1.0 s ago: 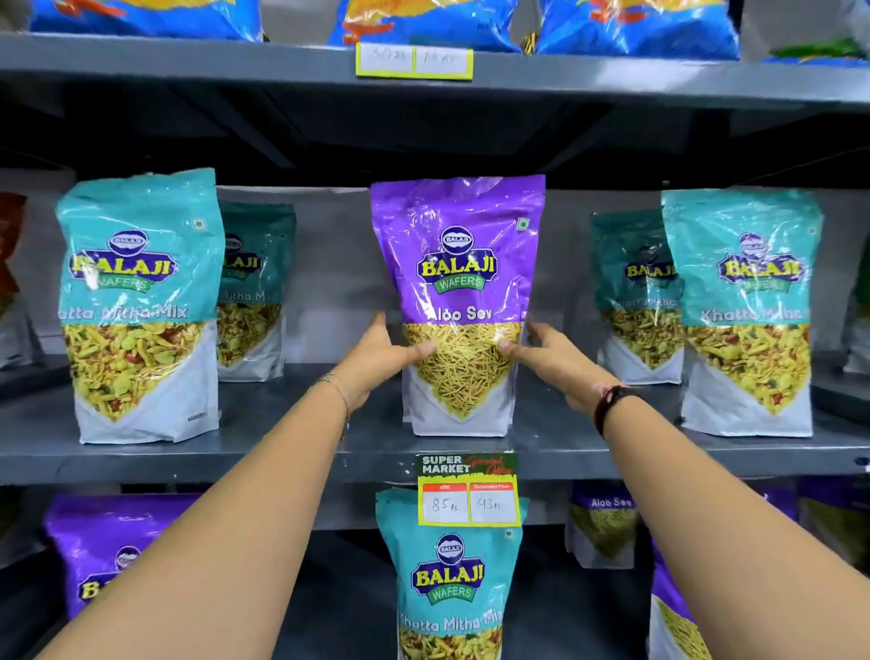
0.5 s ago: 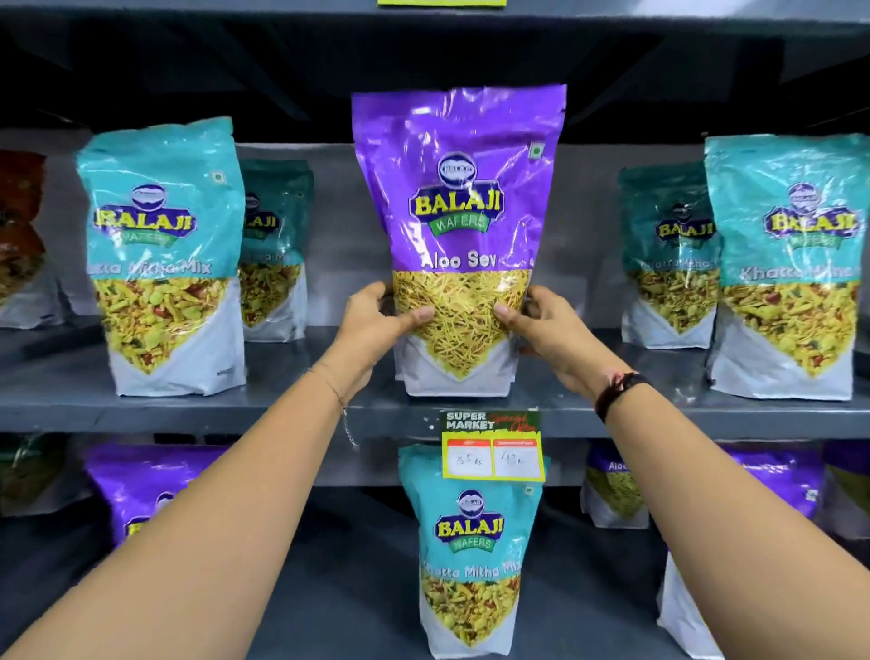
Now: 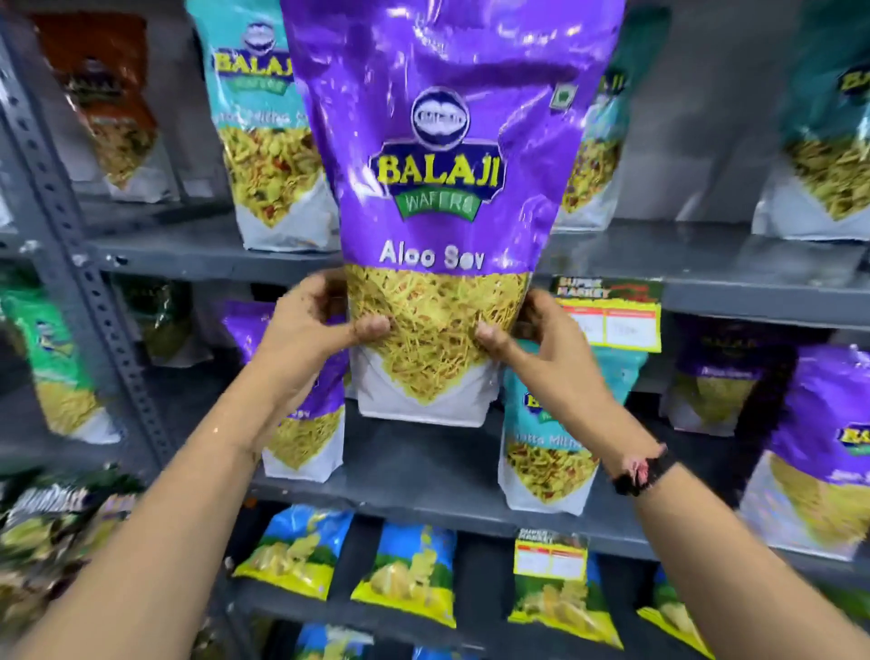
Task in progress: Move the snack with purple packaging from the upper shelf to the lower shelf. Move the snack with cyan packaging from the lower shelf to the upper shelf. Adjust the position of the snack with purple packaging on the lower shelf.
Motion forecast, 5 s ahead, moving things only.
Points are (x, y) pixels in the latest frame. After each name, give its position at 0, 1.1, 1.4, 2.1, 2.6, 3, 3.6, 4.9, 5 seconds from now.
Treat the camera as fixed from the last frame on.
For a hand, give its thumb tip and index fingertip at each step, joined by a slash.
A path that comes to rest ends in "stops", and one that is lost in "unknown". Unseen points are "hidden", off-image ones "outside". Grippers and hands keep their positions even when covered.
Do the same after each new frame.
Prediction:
purple Balaji Aloo Sev pouch: (435, 204) (423, 390) (439, 392) (439, 392) (439, 392) (439, 392) (439, 392) (441, 395) (464, 399)
cyan Balaji Khatta Mitha Mix pouch: (555, 425) (555, 425) (554, 411) (566, 430) (623, 317) (678, 64) (621, 111) hidden hidden
left hand: (393, 327)/(373, 283) (411, 451)/(378, 415) (487, 437)/(472, 399) (542, 474)/(523, 438) (575, 419)/(556, 359) (624, 166)/(584, 131) (582, 165)/(559, 145) (421, 476)/(412, 443) (439, 480)/(432, 445)
right hand: (471, 326)/(485, 302) (453, 442)/(475, 406) (575, 426)/(606, 408) (579, 486)/(592, 449) (643, 432)/(663, 384) (741, 163)/(725, 135) (654, 163)/(670, 150) (464, 474)/(476, 448) (484, 481)/(496, 454)

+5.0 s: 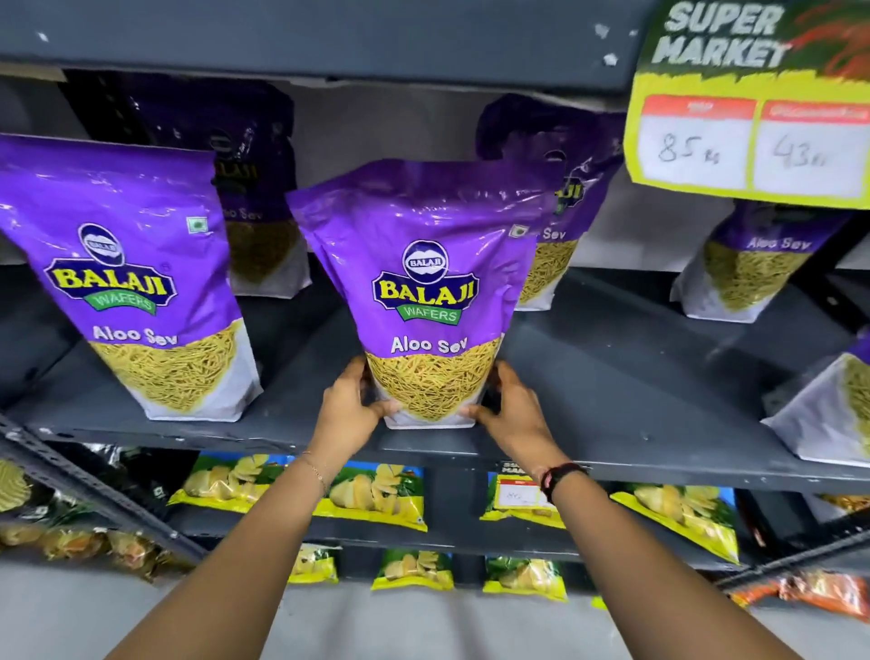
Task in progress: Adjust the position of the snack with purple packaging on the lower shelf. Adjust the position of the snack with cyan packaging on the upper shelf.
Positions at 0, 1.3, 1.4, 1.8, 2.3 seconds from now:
purple Balaji Aloo Sev pouch: (427, 299) (662, 342) stops
left hand: (397, 410)/(385, 363) (508, 369)/(474, 309) (520, 299)/(489, 243) outside outside
right hand: (458, 408)/(475, 369) (704, 362)/(751, 327) outside outside outside

